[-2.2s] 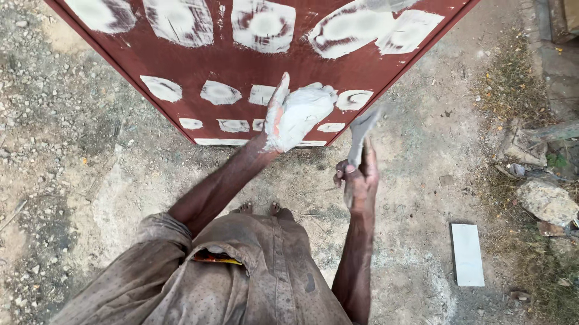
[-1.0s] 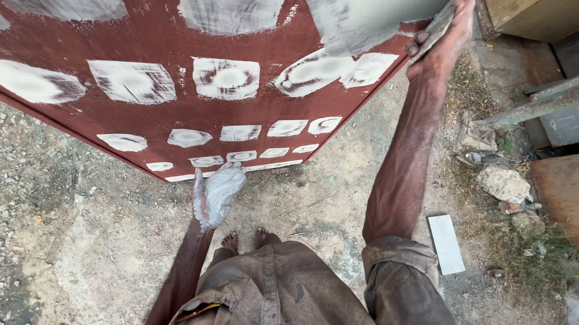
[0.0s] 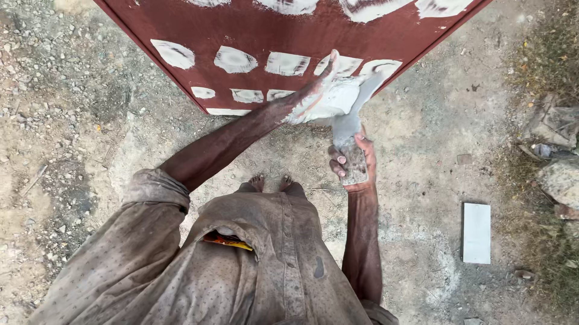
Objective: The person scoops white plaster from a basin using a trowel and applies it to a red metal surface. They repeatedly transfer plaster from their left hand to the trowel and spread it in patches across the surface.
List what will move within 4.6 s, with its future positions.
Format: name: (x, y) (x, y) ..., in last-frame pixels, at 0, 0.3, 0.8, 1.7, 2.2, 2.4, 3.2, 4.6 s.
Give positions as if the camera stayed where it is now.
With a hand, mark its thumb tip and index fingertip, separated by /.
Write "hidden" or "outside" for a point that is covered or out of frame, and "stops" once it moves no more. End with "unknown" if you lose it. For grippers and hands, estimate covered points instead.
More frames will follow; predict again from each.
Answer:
wide plaster-coated putty knife: (348, 129) (315, 153) (327, 150) (336, 143) (377, 119) (407, 72) (380, 34) (285, 132)
lump of white plaster: (332, 99) (309, 127) (323, 126) (311, 105) (272, 111) (258, 142) (213, 169) (297, 85)
left hand: (337, 47)/(375, 72) (314, 59)/(349, 84) (282, 46)/(326, 73) (307, 72)/(320, 90) (267, 69)/(288, 87) (251, 108)/(276, 119) (207, 140)/(229, 146) (282, 35)/(324, 70)
right hand: (363, 135)/(345, 126) (345, 153)/(318, 151) (354, 154)/(320, 144) (329, 170)/(341, 138) (389, 134)/(371, 122) (411, 80)/(402, 74) (410, 19)/(429, 28) (292, 159)/(302, 126)

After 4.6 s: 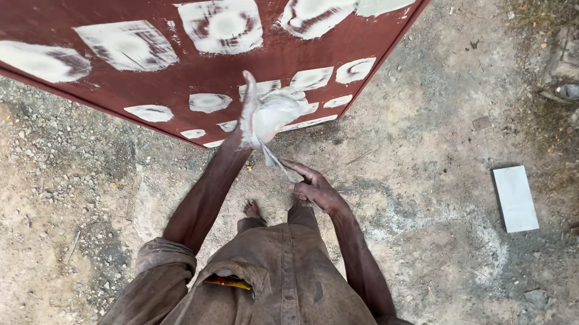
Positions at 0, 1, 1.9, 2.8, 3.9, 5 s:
wide plaster-coated putty knife: (275, 162) (334, 33) (282, 60) (291, 154) (416, 4) (320, 129)
lump of white plaster: (274, 114) (218, 202) (224, 195) (258, 132) (225, 188) (243, 153)
left hand: (244, 72)/(297, 90) (200, 181)/(227, 177) (205, 170)/(229, 166) (220, 104)/(263, 88) (197, 168)/(224, 157) (214, 124)/(251, 115)
right hand: (288, 187)/(290, 151) (346, 19)/(380, 13) (259, 63)/(298, 52) (297, 180)/(294, 147) (413, 4)/outside (339, 140)/(313, 136)

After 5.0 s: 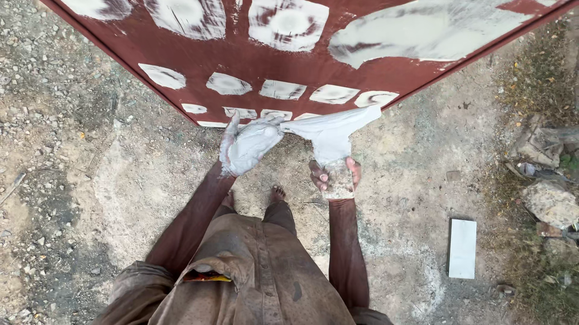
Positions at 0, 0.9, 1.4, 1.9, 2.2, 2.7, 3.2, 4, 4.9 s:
wide plaster-coated putty knife: (332, 144) (436, 78) (414, 61) (308, 90) (321, 143) (302, 179) (279, 175) (250, 190) (306, 63)
lump of white plaster: (252, 146) (242, 158) (218, 177) (218, 164) (255, 139) (290, 164) (269, 154) (214, 152) (160, 217)
left hand: (231, 109)/(273, 112) (218, 128)/(253, 125) (194, 151)/(227, 145) (192, 135)/(226, 131) (244, 106)/(274, 107) (302, 111)/(321, 103) (199, 88)/(250, 98) (194, 119)/(232, 123) (152, 188)/(179, 194)
right hand: (348, 161)/(324, 150) (439, 87)/(441, 81) (410, 59)/(434, 55) (296, 103)/(314, 75) (326, 158)/(318, 134) (322, 177)/(295, 181) (304, 174)/(270, 169) (242, 212)/(256, 174) (297, 83)/(321, 56)

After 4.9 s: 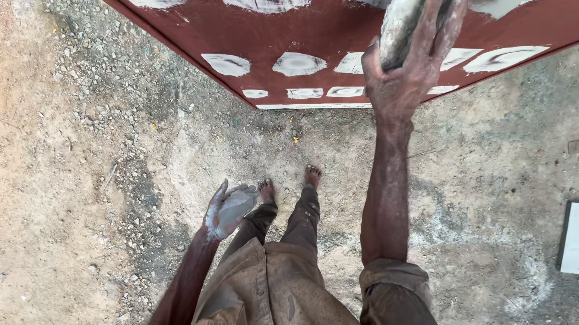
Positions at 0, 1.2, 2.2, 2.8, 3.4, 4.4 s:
wide plaster-coated putty knife: (404, 23) (402, 24) (360, 57) (359, 49) outside (312, 47)
lump of white plaster: (233, 209) (248, 203) (244, 199) (243, 207) (207, 225) (220, 213)
left hand: (223, 181)/(248, 185) (240, 177)/(261, 181) (235, 171)/(256, 176) (229, 179)/(252, 179) (192, 202)/(217, 199) (204, 187)/(227, 185)
right hand: (386, 52)/(433, 9) (369, 70)/(417, 29) (347, 88)/(370, 49) (336, 86)/(375, 47) (316, 14)/outside (303, 77)/(321, 38)

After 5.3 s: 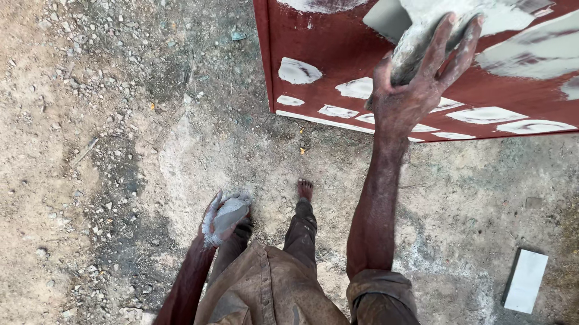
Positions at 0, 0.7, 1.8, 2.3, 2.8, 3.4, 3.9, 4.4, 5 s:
wide plaster-coated putty knife: (430, 23) (369, 154) (344, 188) (294, 206) (401, 39) outside (407, 1) (395, 1) (383, 6)
lump of white plaster: (230, 217) (265, 168) (265, 180) (275, 154) (244, 203) (248, 227) (246, 228) (226, 233) (216, 230)
left hand: (219, 185)/(243, 189) (239, 134)/(283, 131) (228, 152)/(280, 141) (250, 112)/(292, 118) (228, 170)/(252, 168) (235, 203)/(251, 195) (235, 211)/(239, 194) (212, 200)/(240, 199) (198, 199)/(225, 196)
right hand: (394, 69)/(441, 37) (391, 179)/(356, 162) (360, 201)/(340, 181) (307, 221)/(297, 191) (401, 94)/(410, 38) outside (386, 34)/outside (371, 43)/(411, 1) (359, 48)/(388, 3)

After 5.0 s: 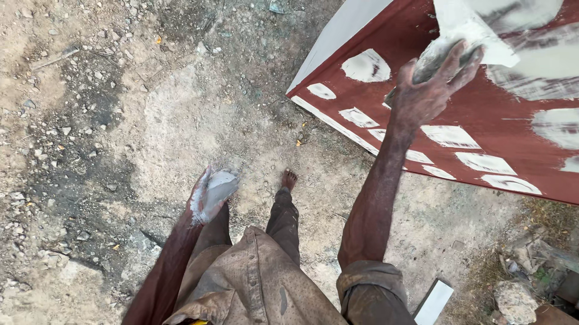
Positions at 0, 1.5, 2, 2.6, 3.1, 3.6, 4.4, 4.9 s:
wide plaster-coated putty knife: (457, 41) (363, 205) (356, 233) (328, 196) (303, 164) (319, 143) (343, 135) (420, 25)
lump of white plaster: (218, 192) (348, 183) (351, 214) (309, 180) (270, 148) (288, 129) (287, 127) (287, 137)
left hand: (211, 155)/(236, 161) (368, 165)/(367, 152) (321, 135)/(366, 146) (285, 160)/(317, 160) (255, 132)/(275, 124) (276, 112)/(301, 111) (289, 98)/(301, 112) (288, 111)/(298, 121)
right hand: (415, 68)/(465, 40) (388, 196)/(353, 190) (376, 223)/(338, 200) (324, 216)/(333, 185) (305, 180)/(311, 156) (324, 152)/(317, 143) (351, 146)/(340, 135) (430, 63)/(423, 37)

